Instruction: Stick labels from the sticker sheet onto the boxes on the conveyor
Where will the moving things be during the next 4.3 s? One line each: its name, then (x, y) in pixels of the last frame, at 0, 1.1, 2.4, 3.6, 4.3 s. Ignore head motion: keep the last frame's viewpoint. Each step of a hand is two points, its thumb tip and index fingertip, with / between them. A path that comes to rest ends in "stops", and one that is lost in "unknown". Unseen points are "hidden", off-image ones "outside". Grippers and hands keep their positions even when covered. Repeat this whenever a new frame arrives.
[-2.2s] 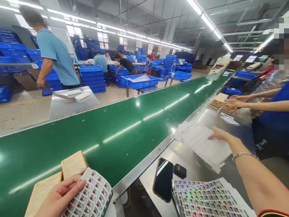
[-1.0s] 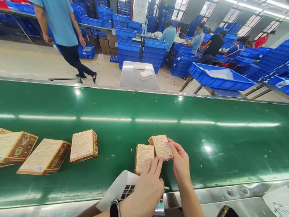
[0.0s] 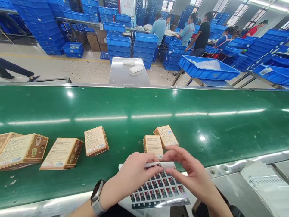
holographic sticker sheet: (156, 186) (152, 193) (123, 196) (130, 179) (100, 194)
left hand: (160, 170)/(158, 173) (158, 182)/(157, 181) (129, 176)/(128, 183) (129, 170)/(127, 176) (102, 181)/(105, 185)
right hand: (169, 161)/(167, 147) (174, 143)/(173, 146) (141, 175)/(134, 177) (145, 132)/(145, 132) (123, 147)/(127, 139)

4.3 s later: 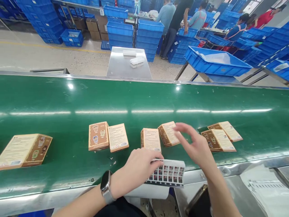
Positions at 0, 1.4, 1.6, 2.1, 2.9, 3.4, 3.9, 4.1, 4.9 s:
holographic sticker sheet: (163, 173) (125, 192) (124, 191) (104, 201) (33, 206) (60, 199) outside outside (43, 204)
brown and cream box: (98, 136) (98, 136) (98, 136) (98, 136) (98, 136) (98, 136) (98, 136) (86, 145) (24, 157)
left hand: (162, 163)/(163, 166) (129, 177)/(128, 177) (128, 174)/(128, 172) (106, 190)/(106, 188) (46, 183)/(45, 188) (71, 179)/(71, 181) (86, 211)/(90, 209) (63, 216)/(67, 216) (59, 177)/(61, 186)
right hand: (175, 135)/(174, 128) (152, 141)/(154, 139) (148, 138)/(151, 138) (141, 142)/(153, 137) (55, 182)/(52, 183) (93, 139)/(104, 138) (122, 136)/(130, 128) (95, 160)/(101, 142) (67, 186)/(53, 185)

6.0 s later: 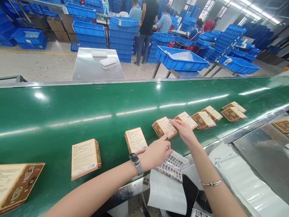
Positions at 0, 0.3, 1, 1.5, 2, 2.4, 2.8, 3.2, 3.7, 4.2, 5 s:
holographic sticker sheet: (172, 166) (172, 166) (154, 172) (151, 173) (155, 201) (153, 204) (155, 193) (144, 192) (166, 179) (174, 174) (155, 201)
left hand: (172, 151)/(169, 156) (175, 148)/(172, 153) (150, 152)/(145, 165) (150, 150)/(141, 163) (143, 172)/(132, 186) (139, 176)/(130, 194) (141, 173)/(135, 190) (140, 168)/(138, 184) (162, 154)/(156, 166) (171, 151)/(165, 161) (147, 173)/(147, 182)
right hand: (170, 120)/(169, 121) (171, 122)/(172, 122) (159, 154)/(154, 151) (159, 158)/(153, 157) (166, 130)/(165, 130) (169, 128)/(172, 126) (173, 136)/(172, 132) (149, 170)/(140, 171) (168, 129)/(166, 129) (170, 127)/(172, 128) (148, 164)/(144, 164)

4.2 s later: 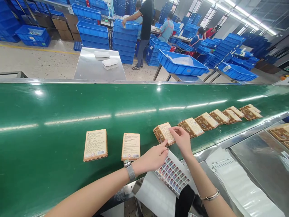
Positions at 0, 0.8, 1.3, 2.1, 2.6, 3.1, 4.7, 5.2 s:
holographic sticker sheet: (173, 174) (153, 198) (157, 177) (166, 184) (136, 186) (144, 195) (163, 148) (131, 173)
brown and cream box with open flap: hidden outside outside outside outside outside outside (127, 177)
left hand: (170, 151)/(164, 161) (146, 170)/(146, 180) (151, 163)/(154, 168) (161, 159)/(156, 170) (127, 169)/(123, 143) (157, 181)/(152, 186) (177, 143)/(174, 144) unknown
right hand: (170, 128)/(171, 130) (148, 162)/(144, 162) (162, 153)/(160, 153) (174, 131)/(177, 129) (161, 181)/(160, 166) (163, 180)/(160, 183) (180, 117)/(185, 119) (127, 182)/(131, 152)

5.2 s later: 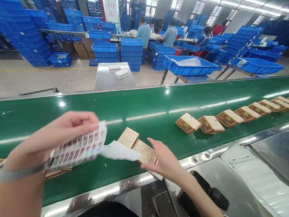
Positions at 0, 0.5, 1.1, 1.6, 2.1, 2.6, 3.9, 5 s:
holographic sticker sheet: (148, 155) (101, 182) (116, 165) (123, 161) (136, 162) (147, 175) (126, 181) (117, 181)
brown and cream box with open flap: (145, 154) (209, 164) (213, 171) stops
brown and cream box: (128, 138) (128, 138) (124, 137) (133, 128) stops
right hand: (145, 161)/(146, 140) (213, 166)/(213, 149) (133, 141)/(133, 128) (138, 142)/(136, 144) (146, 125)/(146, 127) (157, 122)/(159, 116) (138, 136)/(140, 136) (129, 168)/(124, 169)

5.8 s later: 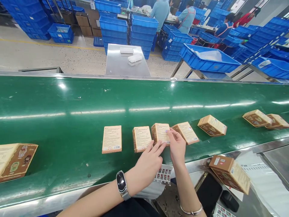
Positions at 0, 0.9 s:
left hand: (160, 166)/(158, 163) (161, 165)/(157, 172)
right hand: (168, 130)/(167, 132) (174, 164)/(170, 162)

